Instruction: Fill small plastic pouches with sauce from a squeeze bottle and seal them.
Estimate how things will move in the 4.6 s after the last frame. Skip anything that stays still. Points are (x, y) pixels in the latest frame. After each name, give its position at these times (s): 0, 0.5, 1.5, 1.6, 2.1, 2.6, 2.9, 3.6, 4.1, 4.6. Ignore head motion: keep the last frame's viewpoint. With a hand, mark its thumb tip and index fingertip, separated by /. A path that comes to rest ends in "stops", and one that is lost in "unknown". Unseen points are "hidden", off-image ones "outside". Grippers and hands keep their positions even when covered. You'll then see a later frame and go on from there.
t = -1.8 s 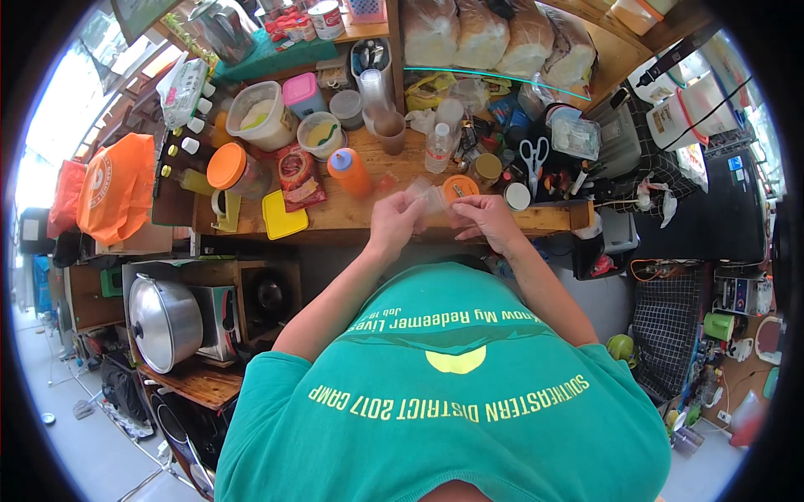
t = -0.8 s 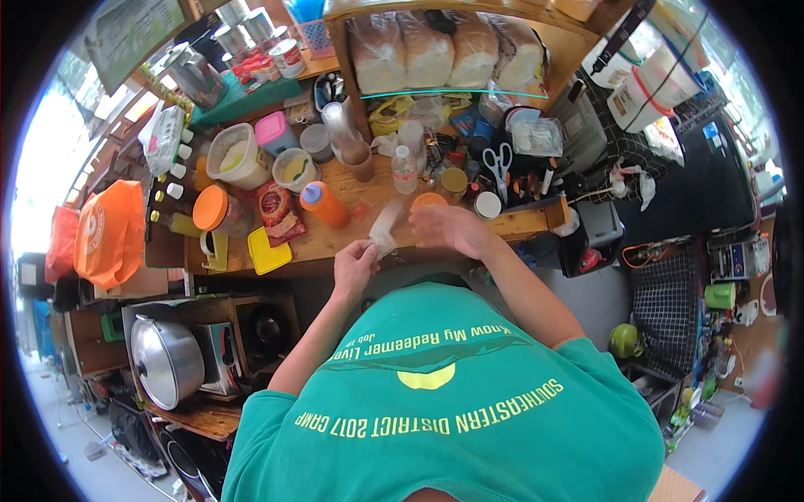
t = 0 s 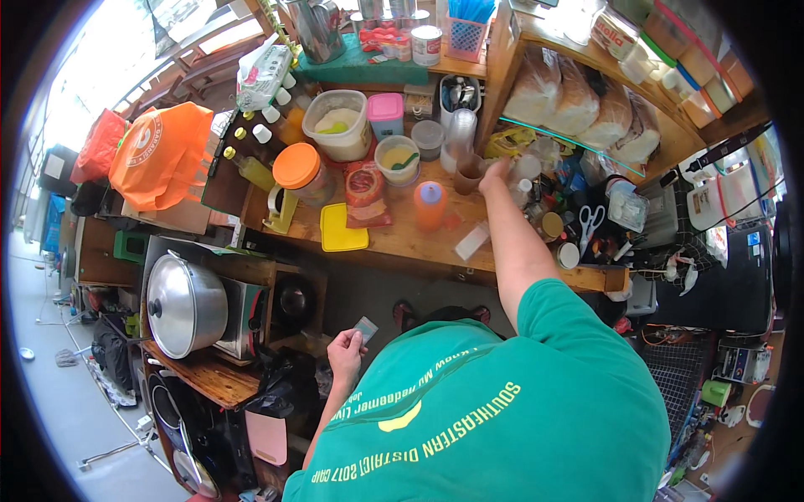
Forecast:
small clear plastic pouch: (364, 330) (356, 304) (426, 252) (435, 252) (464, 267) (469, 276) (475, 268) (533, 276) (514, 274) (475, 274)
crumpled white tissue: (494, 166) (504, 149) (410, 265) (405, 261) (408, 192) (401, 191) stops
left hand: (358, 332)/(361, 332) (349, 306)/(351, 307) (410, 256)/(413, 251) (403, 254)/(410, 244) (408, 188)/(405, 185) (408, 198)/(402, 172) (420, 236)/(416, 222) (513, 234)/(502, 225) (515, 267)/(510, 273) (469, 265)/(465, 270)
right hand: (506, 151)/(496, 156) (503, 153)/(506, 154) (428, 254)/(423, 253) (440, 255)/(435, 254) (471, 269)/(466, 268) (479, 281)/(473, 278) (486, 271)/(478, 268) (539, 285)/(531, 284) (519, 277)/(512, 279) (486, 273)/(479, 274)

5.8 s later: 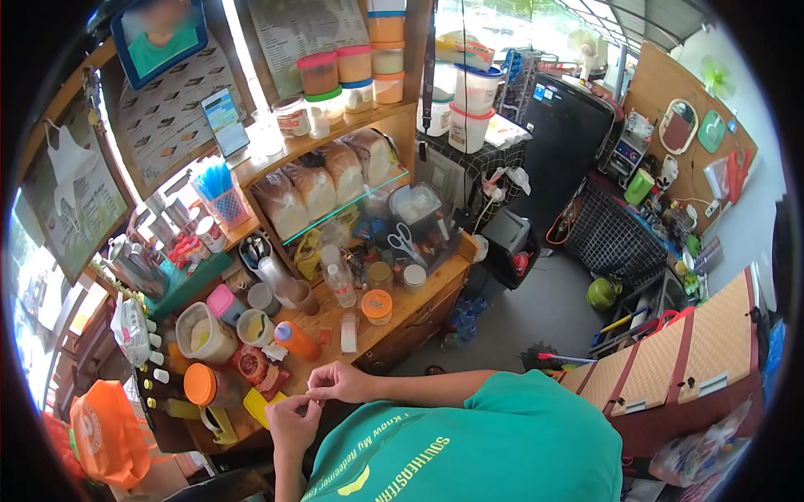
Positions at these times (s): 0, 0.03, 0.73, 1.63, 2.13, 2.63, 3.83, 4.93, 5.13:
small clear plastic pouch: (306, 398) (306, 397) (313, 377) (324, 358) (336, 348) (344, 342) (358, 335) (350, 331) (350, 327)
left hand: (315, 399)/(313, 399) (315, 400)/(313, 400) (318, 385)/(319, 385) (330, 366)/(328, 367) (340, 357)/(339, 357) (345, 346)/(346, 350) (362, 339)/(361, 344) (340, 335)/(337, 333) (341, 331)/(336, 327)
right hand: (310, 395)/(315, 396) (310, 397)/(316, 396) (318, 382)/(321, 385) (329, 361)/(336, 365) (338, 345)/(348, 359) (344, 340)/(351, 355) (359, 335)/(365, 350) (356, 327)/(351, 327) (357, 319)/(348, 320)

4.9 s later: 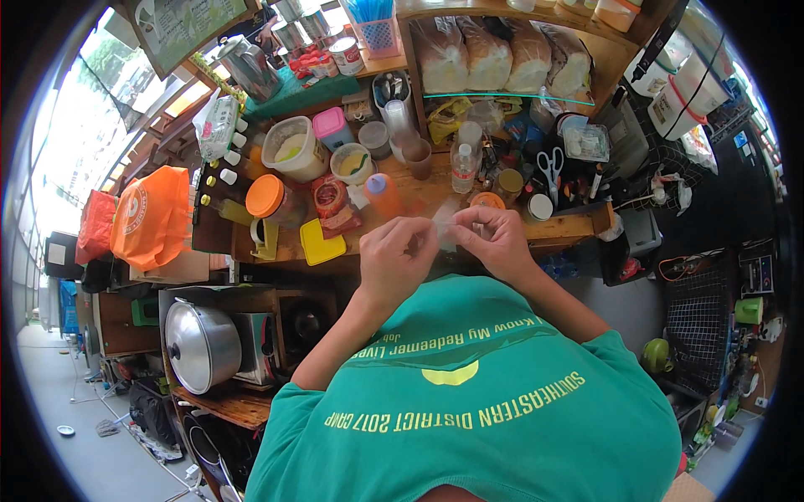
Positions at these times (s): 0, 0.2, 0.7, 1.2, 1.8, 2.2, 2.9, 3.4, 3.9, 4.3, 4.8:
small clear plastic pouch: (445, 232) (448, 230) (450, 234) (448, 239) (456, 233) (482, 238) (516, 238) (507, 231) (483, 237) hidden hidden
left hand: (432, 230)/(429, 227) (436, 229)/(432, 222) (441, 232)/(441, 224) (440, 240)/(442, 229) (454, 249)/(458, 238) (480, 255)/(481, 248) (510, 245)/(506, 240) (501, 241)/(496, 235) (483, 241)/(475, 240) (435, 256)/(431, 253) (388, 273)/(381, 266)
right hand: (454, 231)/(448, 227) (461, 227)/(451, 221) (455, 234)/(444, 224) (457, 236)/(445, 233) (461, 239)/(475, 236) (484, 249)/(478, 247) (516, 252)/(518, 252) (510, 250)/(519, 228) (482, 257)/(481, 233) (437, 268)/(426, 249) (380, 291)/(369, 278)

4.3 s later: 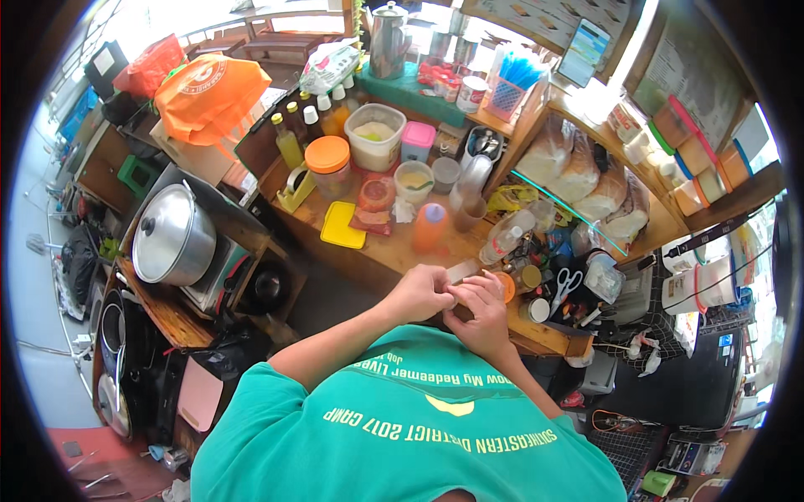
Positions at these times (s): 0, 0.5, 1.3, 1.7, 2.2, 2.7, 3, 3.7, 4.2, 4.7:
orange sauce squeeze bottle: (430, 227) (430, 227) (430, 227) (430, 227) (430, 227) (430, 227) (425, 222) (494, 183) (464, 157) (473, 146)
small clear plastic pouch: hidden hidden (389, 295) (408, 305) (437, 315) (487, 332) (506, 348) (500, 306) (464, 265) (474, 257)
left hand: (450, 299)/(447, 295) (404, 289)/(401, 280) (389, 295)/(396, 281) (406, 301)/(413, 287) (439, 305)/(439, 292) (473, 307)/(475, 287) (456, 244)/(458, 225) (467, 222)/(476, 186) (491, 226)/(492, 177) (500, 209)/(497, 159)
right hand: (449, 309)/(453, 289) (393, 300)/(393, 284) (380, 300)/(384, 282) (397, 306)/(402, 287) (425, 317)/(434, 298) (478, 329)/(486, 318) (493, 347)/(506, 335) (486, 310)/(498, 297) (450, 267)/(462, 242) (458, 251)/(472, 226)

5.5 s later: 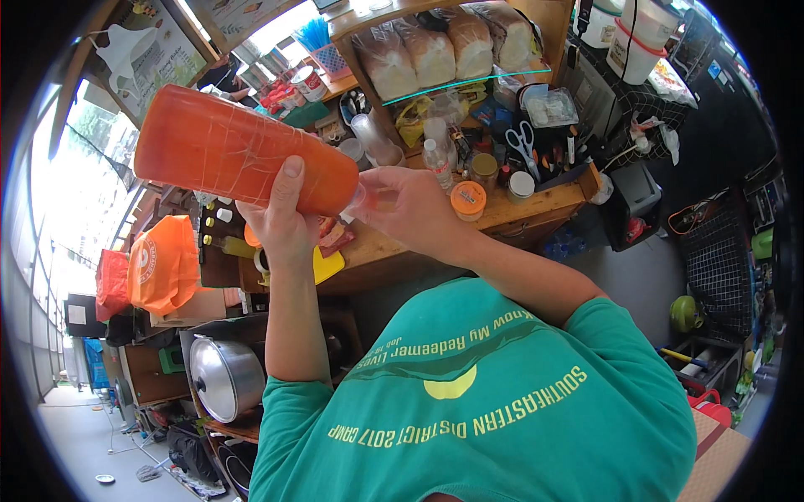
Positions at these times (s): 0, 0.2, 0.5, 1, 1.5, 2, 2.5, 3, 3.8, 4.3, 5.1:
orange sauce squeeze bottle: (249, 153) (246, 156) (260, 149) (267, 147) (270, 146) (305, 161) (353, 220) (363, 213) (324, 221) hidden hidden
small clear plastic pouch: (372, 201) (370, 197) (373, 200) (376, 202) (377, 205) (416, 196) (466, 202) (471, 189) (385, 185) (373, 196) (385, 180)
left hand: (293, 162)/(258, 134) (290, 164)/(259, 131) (306, 158)/(276, 132) (316, 156)/(288, 130) (317, 155)/(289, 132) (308, 153)/(311, 149) (368, 225)/(362, 215) (403, 208)/(400, 201) (387, 204)/(380, 195) (357, 198)/(353, 194) (370, 180)/(367, 177)
right hand: (354, 209)/(357, 184) (355, 208)/(360, 182) (358, 207)/(364, 183) (357, 208)/(365, 184) (359, 212)/(368, 190) (407, 211)/(411, 196) (455, 213)/(461, 200) (460, 200)/(465, 186) (384, 200)/(386, 176) (383, 190)/(373, 178) (397, 173)/(383, 165)

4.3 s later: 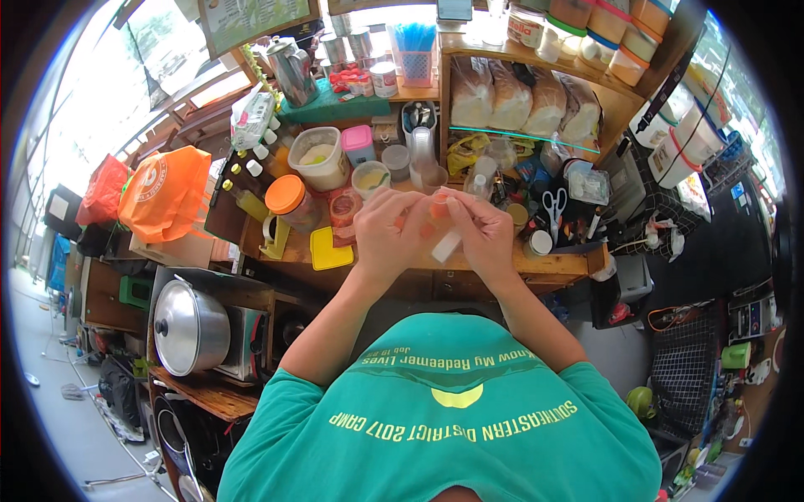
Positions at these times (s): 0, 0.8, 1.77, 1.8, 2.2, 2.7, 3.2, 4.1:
small clear plastic pouch: (440, 206) (462, 196) (485, 198) (485, 197) (484, 199) (480, 193) (486, 208) (486, 212)
left hand: (426, 201)/(424, 196) (452, 190)/(450, 187) (472, 196)/(470, 191) (472, 196)/(470, 191) (473, 193)/(474, 188) (468, 183)/(469, 178) (473, 197)/(476, 189) (475, 210)/(475, 203)
right hand: (450, 203)/(443, 190) (475, 194)/(462, 182) (496, 187)/(483, 180) (496, 187)/(483, 179) (494, 188)/(482, 178) (480, 203)/(468, 183) (498, 198)/(486, 186) (496, 207)/(485, 197)

